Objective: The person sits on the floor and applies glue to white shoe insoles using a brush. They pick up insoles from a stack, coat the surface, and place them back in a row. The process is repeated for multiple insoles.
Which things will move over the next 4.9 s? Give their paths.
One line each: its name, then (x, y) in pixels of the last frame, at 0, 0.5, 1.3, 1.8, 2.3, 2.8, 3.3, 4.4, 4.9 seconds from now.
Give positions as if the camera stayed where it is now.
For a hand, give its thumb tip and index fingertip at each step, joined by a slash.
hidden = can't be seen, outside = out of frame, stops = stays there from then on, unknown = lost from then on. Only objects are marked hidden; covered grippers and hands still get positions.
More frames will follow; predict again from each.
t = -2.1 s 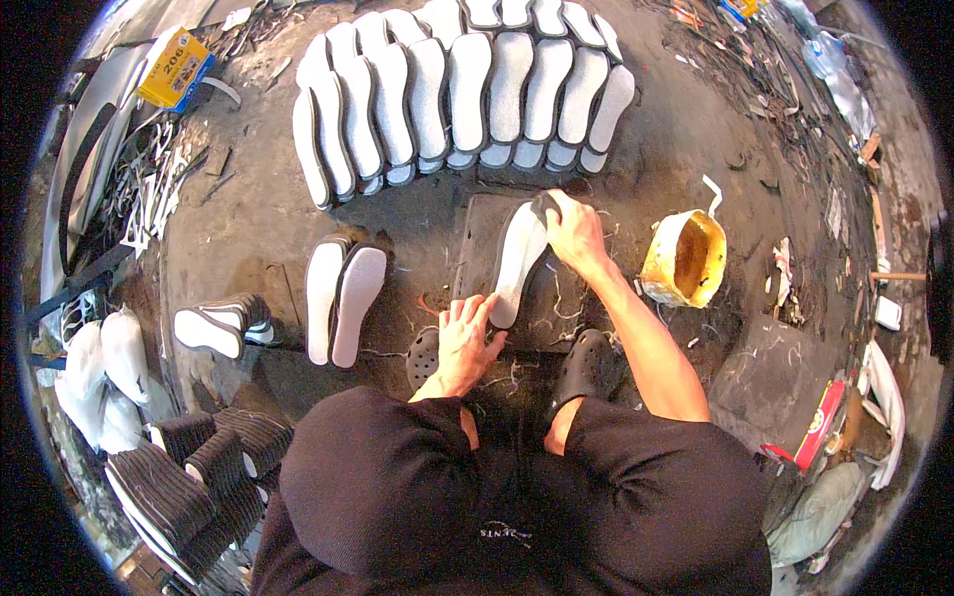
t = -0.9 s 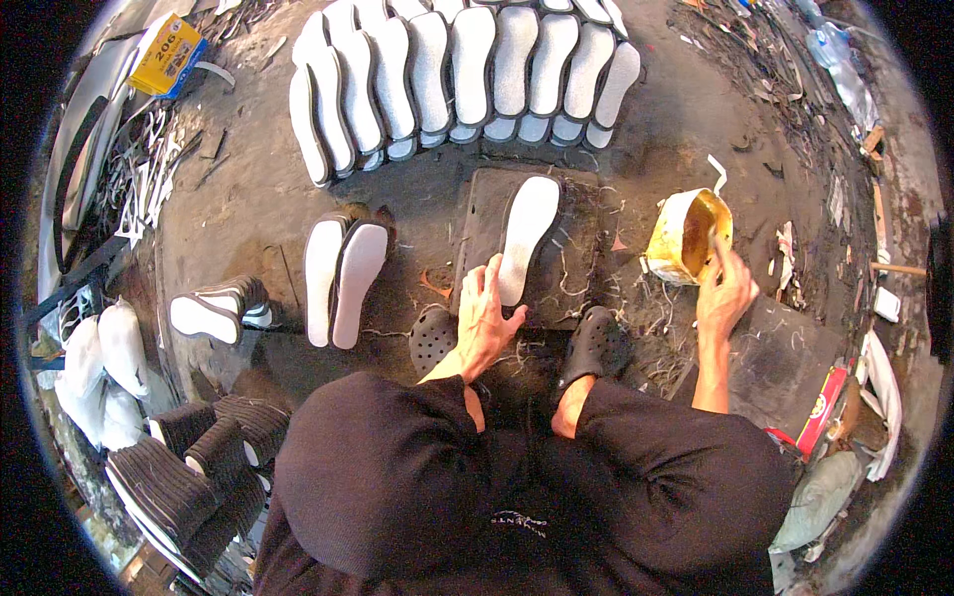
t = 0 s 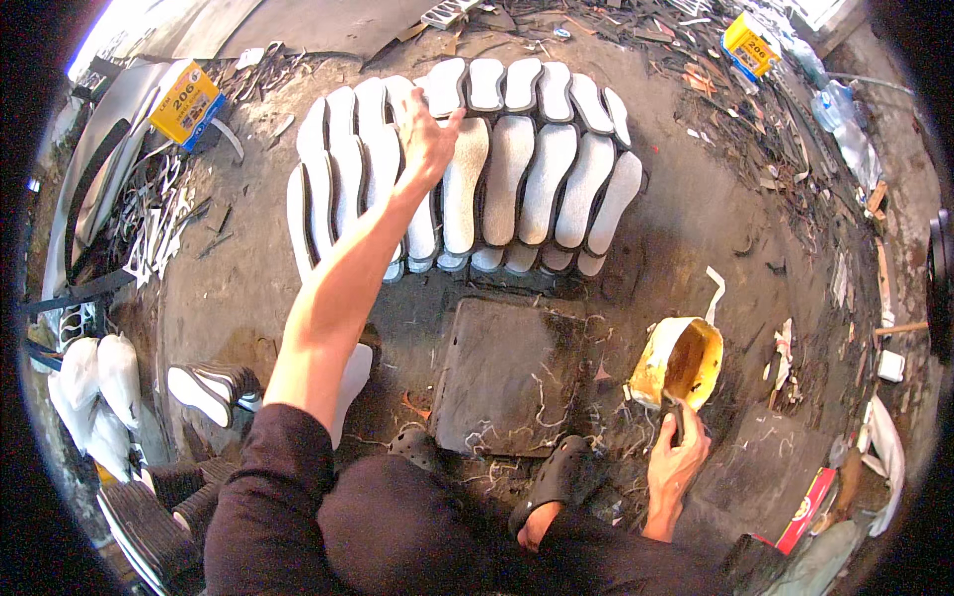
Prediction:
glue brush: (672, 417) (695, 341) (536, 356) (541, 325) (558, 328) (560, 331) (538, 326) (684, 420) (694, 421)
white insole with black edge: (356, 378) (347, 374) (510, 379) (516, 379) (515, 368) (516, 369) (516, 376) (412, 136) (406, 99)
left hand: (463, 112)/(413, 88) (353, 416)/(316, 379) (499, 445)/(495, 398) (490, 446)/(492, 402) (492, 434)/(495, 392) (486, 433)/(489, 393) (493, 439)/(492, 397) (432, 206)/(368, 166) (429, 128)/(376, 110)
right hand: (671, 418)/(680, 401) (695, 343)/(705, 331) (535, 360)/(544, 344) (560, 333)/(538, 322) (561, 333)/(553, 317) (558, 335)/(556, 320) (548, 332)/(536, 317) (686, 421)/(695, 403) (699, 421)/(707, 407)

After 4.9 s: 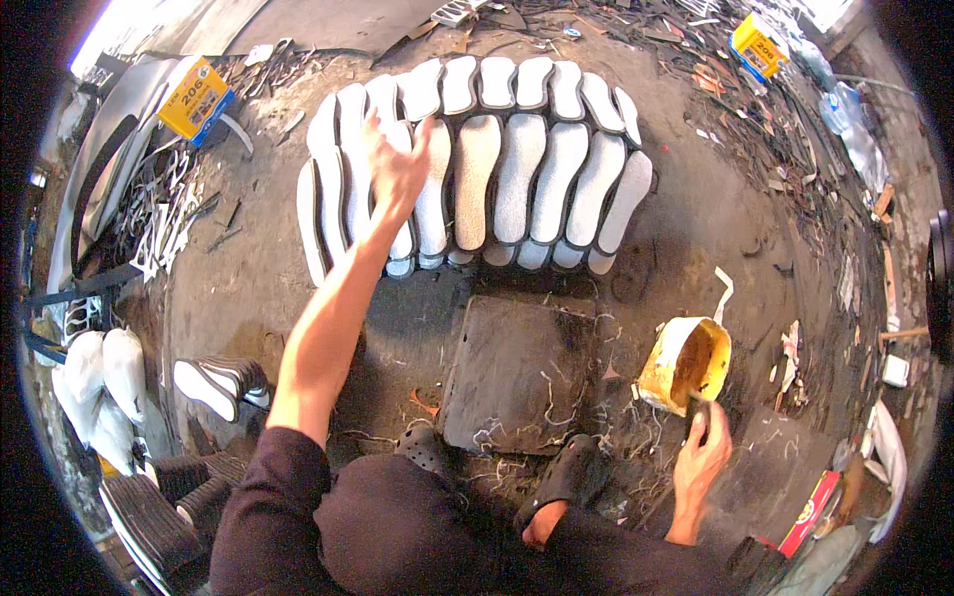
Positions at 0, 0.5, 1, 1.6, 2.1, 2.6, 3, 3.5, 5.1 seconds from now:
glue brush: (698, 416) (689, 343) (582, 365) (495, 349) (544, 330) (509, 408) (486, 349) (476, 417) (706, 335)
white insole with black edge: (307, 381) (305, 373) (497, 380) (494, 403) (506, 384) (510, 381) (501, 386) (370, 108) (370, 108)
white insole with black edge: hidden hidden (310, 394) (310, 394) (310, 394) (310, 394) (310, 394) (310, 394) (320, 376)
left hand: (427, 125)/(373, 109) (314, 400)/(279, 372) (502, 405)/(490, 368) (483, 447)/(486, 406) (489, 436)/(492, 397) (476, 433)/(475, 397) (487, 433)/(476, 398) (437, 411)/(431, 399) (330, 363)/(294, 339)
right hand: (702, 416)/(710, 401) (692, 338)/(698, 330) (589, 368)/(590, 346) (507, 350)/(485, 344) (555, 342)/(541, 323) (527, 418)/(516, 402) (501, 357)/(480, 350) (489, 427)/(471, 416) (709, 341)/(718, 327)

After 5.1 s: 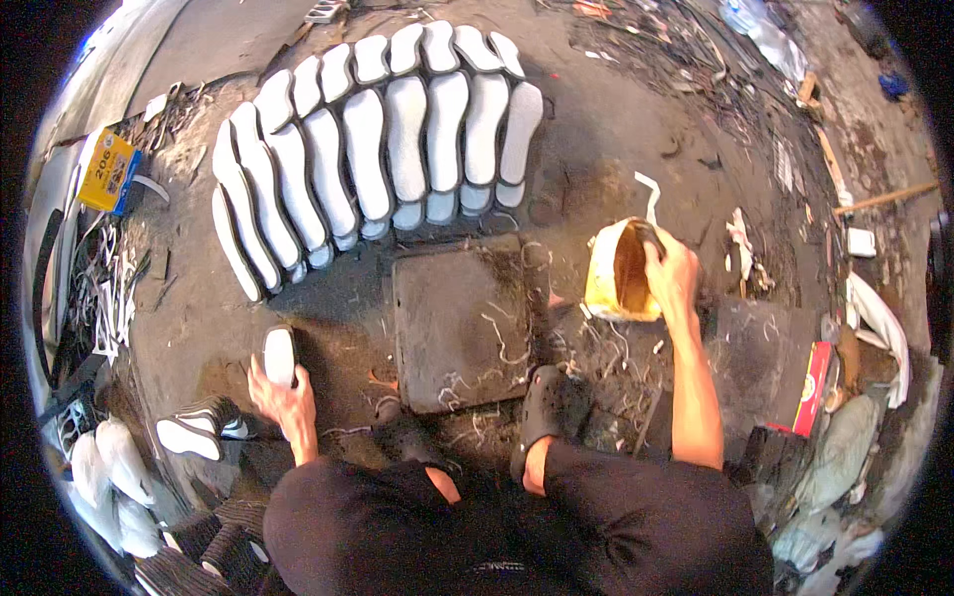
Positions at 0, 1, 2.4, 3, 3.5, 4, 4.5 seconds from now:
glue brush: (650, 241) (486, 288) (460, 288) (494, 278) (493, 259) (469, 268) (524, 299)
white insole with black edge: (279, 365) (459, 328) (459, 331) (469, 314) (463, 316) stops
left hand: (292, 358)/(253, 343) (471, 396)/(453, 349) (467, 389)/(454, 341) (464, 382)/(451, 337) (462, 382)/(446, 343) (457, 385)/(441, 346) (417, 389)/(396, 363)
right hand: (654, 246)/(661, 232) (484, 287)/(490, 275) (484, 282)/(462, 280) (499, 289)/(486, 275) (490, 265)/(490, 252) (477, 279)/(463, 268) (536, 309)/(533, 290)

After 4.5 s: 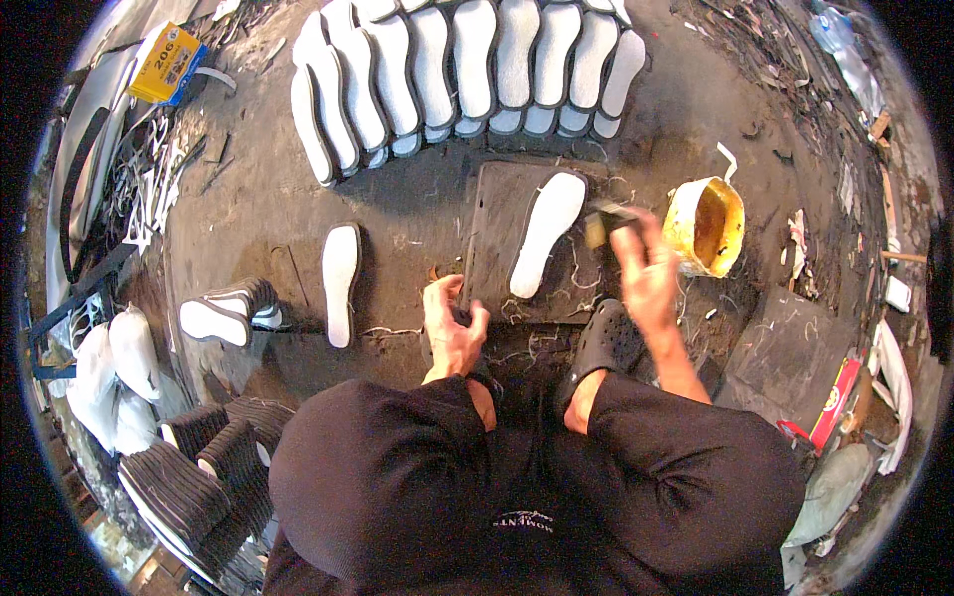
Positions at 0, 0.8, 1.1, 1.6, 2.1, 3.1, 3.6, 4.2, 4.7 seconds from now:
glue brush: (610, 225) (714, 287) (713, 292) (712, 223) (681, 288) (571, 213) (550, 247) (509, 234) (512, 306)
white insole with black edge: (546, 232) (325, 18) (334, 14) (344, 11) stops
white insole with black edge: (340, 283) (340, 283) (340, 283) (337, 272) (488, 215) (535, 241) (540, 234) (534, 244) (542, 232)
left hand: (479, 305)/(463, 274) (364, 50)/(305, 47) (358, 22)/(310, 17) (360, 294)/(314, 273) (489, 273)/(465, 236) (522, 319)/(522, 271) (505, 315)/(506, 274) (519, 312)/(509, 276) (457, 305)/(455, 281)
right hand: (620, 238)/(620, 219) (712, 285)/(721, 268) (710, 289)/(719, 271) (714, 223)/(722, 211) (693, 275)/(688, 266) (580, 228)/(563, 210) (564, 261)/(544, 247) (525, 224)/(506, 221) (527, 308)/(507, 300)

